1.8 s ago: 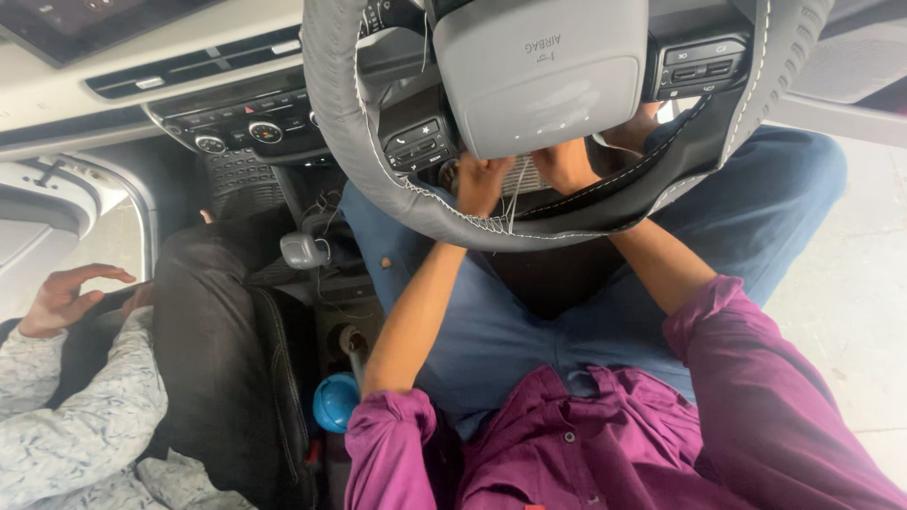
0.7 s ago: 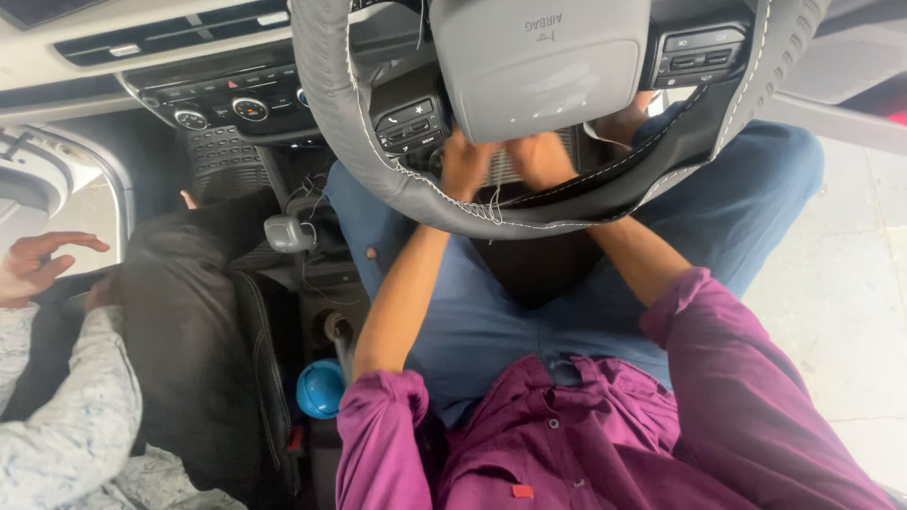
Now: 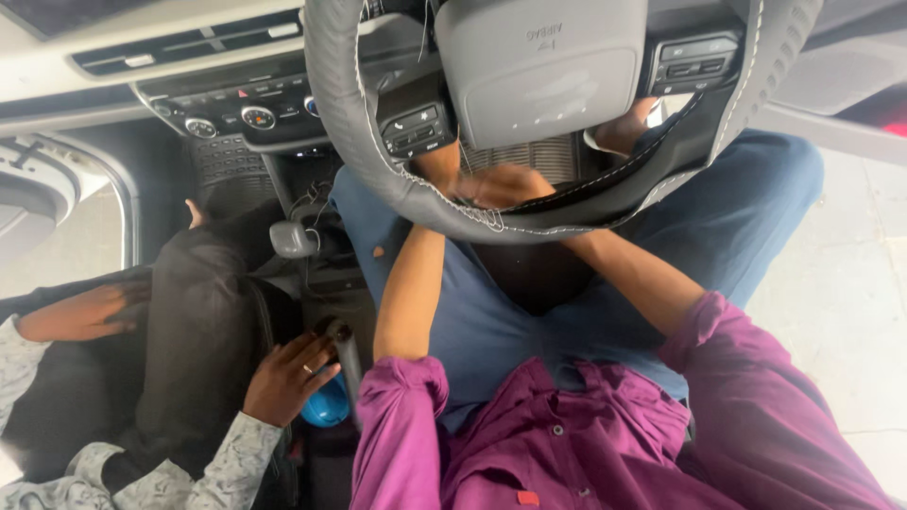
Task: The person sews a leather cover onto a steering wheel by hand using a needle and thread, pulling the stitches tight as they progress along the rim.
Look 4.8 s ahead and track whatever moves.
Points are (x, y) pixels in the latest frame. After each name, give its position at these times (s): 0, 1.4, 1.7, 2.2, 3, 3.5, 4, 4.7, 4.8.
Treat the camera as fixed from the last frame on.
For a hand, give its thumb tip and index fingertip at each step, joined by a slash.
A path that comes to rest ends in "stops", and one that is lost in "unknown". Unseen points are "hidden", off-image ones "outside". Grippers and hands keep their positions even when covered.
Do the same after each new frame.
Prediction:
white sewing thread: (479, 210) (492, 194) (506, 220) (504, 224) (504, 234) (507, 225) stops
thin metal sewing needle: hidden hidden hidden (499, 191) (516, 217) (517, 208) (525, 206) stops
left hand: (462, 103)/(464, 123) (465, 168)/(515, 164) (448, 155)/(462, 189) (500, 177)/(515, 173) (512, 215)/(517, 215) (512, 200)/(505, 205) (490, 190)/(514, 208) (492, 196)/(512, 209) (487, 184)/(513, 210)
right hand: (493, 191)/(482, 172) (512, 209)/(513, 191) (527, 242)/(531, 230) (519, 236)/(527, 230) (509, 253)/(522, 236) (522, 228)/(523, 211) (528, 216)/(525, 203) (529, 222)/(527, 212) (530, 220)/(529, 211)

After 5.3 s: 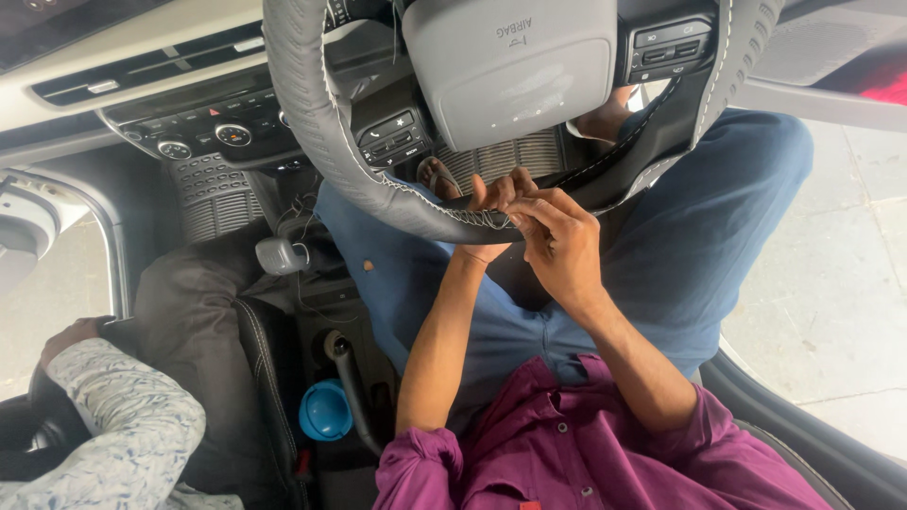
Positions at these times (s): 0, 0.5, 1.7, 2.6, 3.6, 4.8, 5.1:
white sewing thread: (493, 220) (489, 219) (476, 224) (499, 208) (499, 210) (471, 208) (489, 217)
left hand: (469, 180)/(499, 212) (462, 178)/(496, 212) (442, 160)/(456, 166) (497, 153)/(487, 162) (525, 175)/(501, 191) (419, 181)/(435, 175) (424, 188)/(436, 176)
right hand: (511, 216)/(510, 206) (510, 217)/(505, 207) (509, 238)/(505, 237) (503, 163)/(499, 151) (522, 164)/(517, 154) (491, 247)/(489, 233) (511, 258)/(512, 247)

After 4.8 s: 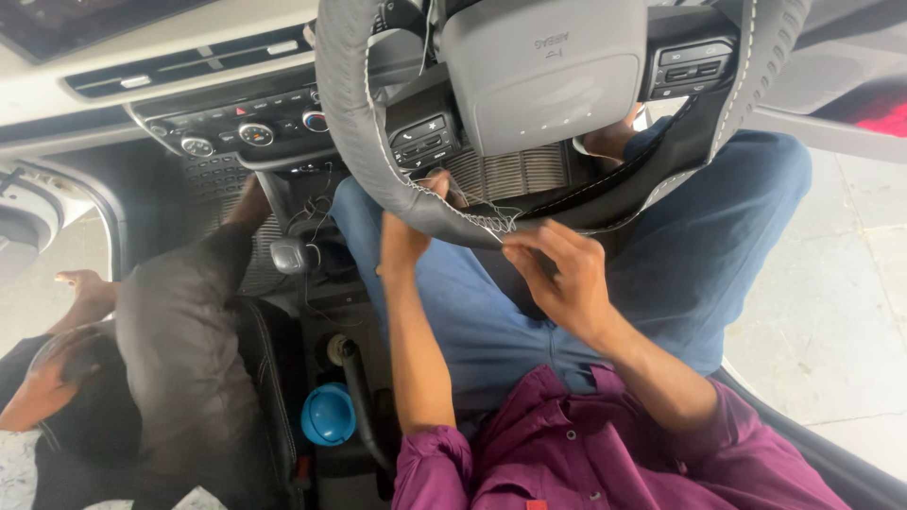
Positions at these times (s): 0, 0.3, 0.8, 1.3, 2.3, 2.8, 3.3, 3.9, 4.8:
white sewing thread: (489, 214) (506, 224) (492, 217) (492, 214) (525, 228) (524, 226) (521, 230) (507, 224) (527, 211)
left hand: (437, 186)/(451, 181) (442, 193)/(454, 182) (461, 168)/(459, 180) (456, 164)/(460, 162) (519, 195)/(511, 208) (504, 208)/(512, 214) (503, 206)/(507, 218) (516, 212)/(520, 211) (546, 182)/(527, 196)
right hand: (512, 252)/(512, 238) (527, 265)/(530, 253) (520, 275)/(523, 270) (527, 258)/(530, 251) (533, 228)/(533, 206) (539, 213)/(536, 199) (533, 216)/(532, 206) (526, 254)/(524, 229) (544, 156)/(553, 167)

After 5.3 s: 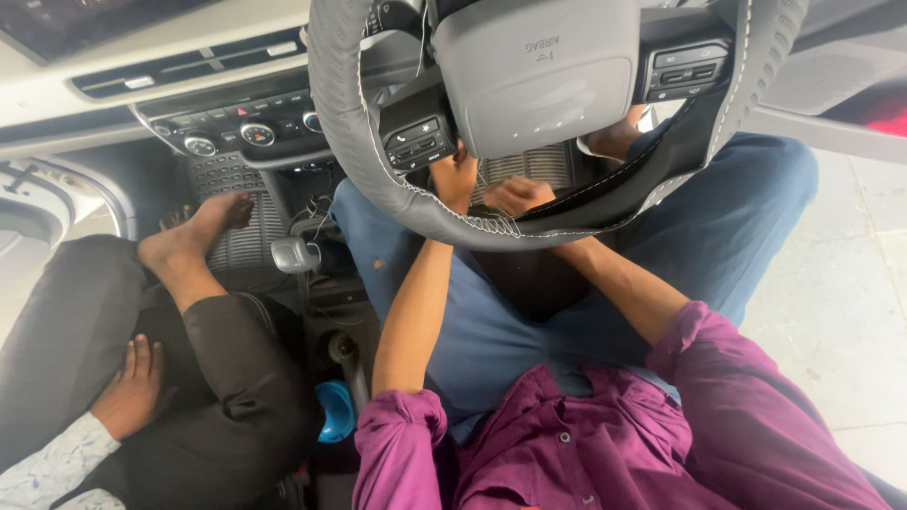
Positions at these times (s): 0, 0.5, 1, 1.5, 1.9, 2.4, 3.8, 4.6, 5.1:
white sewing thread: (490, 210) (479, 219) (478, 216) (494, 209) (489, 223) (505, 197) (493, 224) (511, 248) (530, 254)
thin metal sewing needle: hidden hidden hidden hidden hidden hidden hidden (521, 236) (527, 218)
left hand: (482, 149)/(475, 156) (489, 162)/(495, 167) (455, 152)/(452, 149) (480, 156)/(475, 167) (477, 163)/(469, 158) (470, 159)/(485, 155) (449, 169)/(455, 194) (525, 239)/(515, 233) (516, 210)/(510, 221)
right hand: (495, 208)/(489, 196) (489, 217)/(483, 204) (487, 214)/(474, 192) (511, 182)/(517, 155) (511, 222)/(493, 199) (512, 232)/(507, 198) (532, 261)/(533, 255) (511, 263)/(531, 247) (523, 248)/(521, 222)

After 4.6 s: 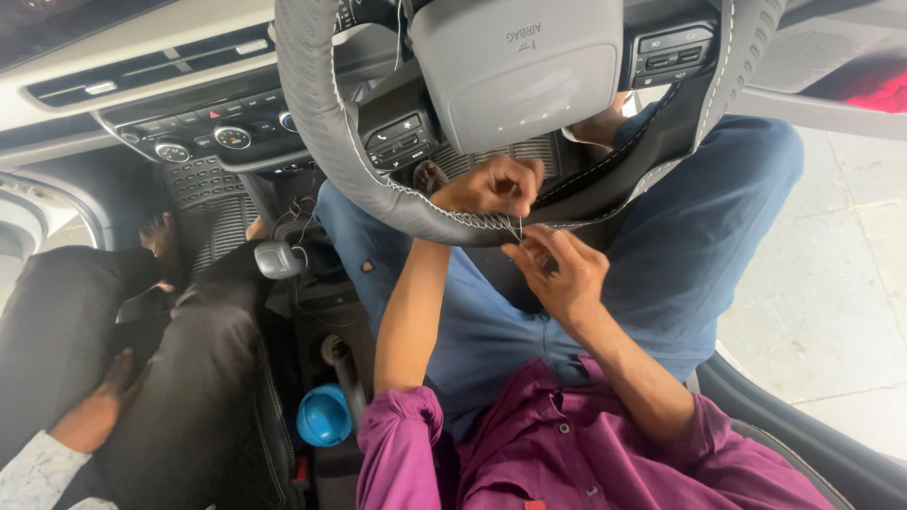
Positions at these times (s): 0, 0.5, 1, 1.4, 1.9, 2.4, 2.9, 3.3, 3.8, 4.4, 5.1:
white sewing thread: (512, 228) (531, 234) (528, 232) (527, 232) (528, 232) (524, 235) (520, 230) (512, 214) (506, 217) (496, 202) (487, 188)
thin metal sewing needle: (522, 215) (527, 197) (526, 194) (525, 195) (524, 198) (516, 204) hidden hidden hidden hidden hidden
left hand: (526, 218)/(516, 213) (516, 188)/(510, 200) (502, 178)/(521, 200) (497, 172)/(523, 202) (496, 172)/(523, 203) (489, 192)/(521, 197) (467, 156)/(482, 162) (478, 141)/(487, 149) (461, 134)/(463, 138) (511, 152)/(515, 166) (464, 130)/(455, 152)
right hand: (512, 243)/(533, 226) (524, 227)/(523, 200) (535, 202)/(526, 191) (532, 200)/(524, 193) (533, 207)/(528, 197) (520, 219)/(512, 208) (521, 258)/(516, 246) (510, 163)/(518, 170) (494, 180)/(485, 169) (497, 193)/(494, 167) (511, 182)/(515, 148)

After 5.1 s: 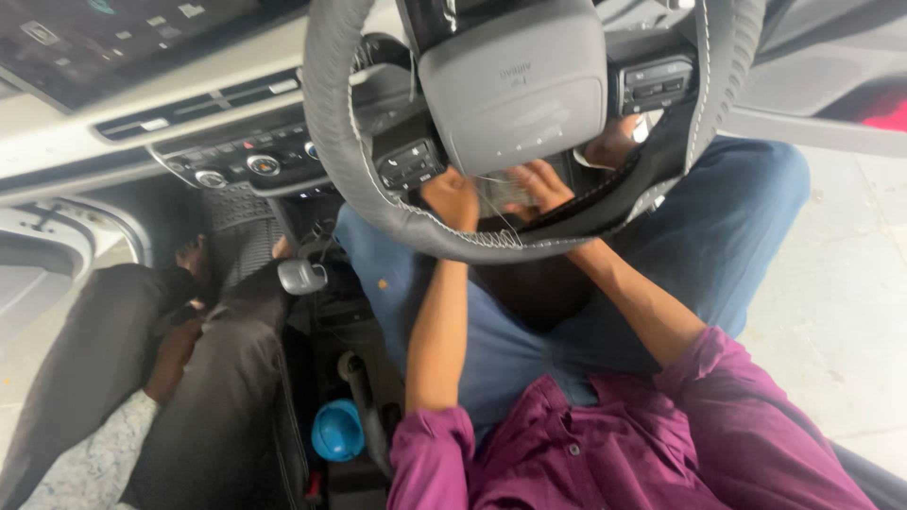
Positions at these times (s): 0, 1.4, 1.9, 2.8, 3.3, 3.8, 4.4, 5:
white sewing thread: (496, 211) (519, 234) (525, 237) (521, 233) (531, 248) (532, 261) (525, 259) (525, 255)
left hand: (475, 156)/(467, 177) (464, 185)/(492, 170) (482, 176)/(493, 194) (498, 182)/(493, 181) (542, 226)/(527, 226) (525, 209)/(522, 221) (517, 202)/(531, 218) (502, 194)/(532, 225)
right hand: (518, 206)/(521, 174) (530, 263)/(530, 249) (549, 267)/(551, 261) (546, 264)/(549, 261) (529, 263)/(543, 237) (538, 248)/(538, 230) (543, 228)/(539, 215) (537, 235)/(534, 225)

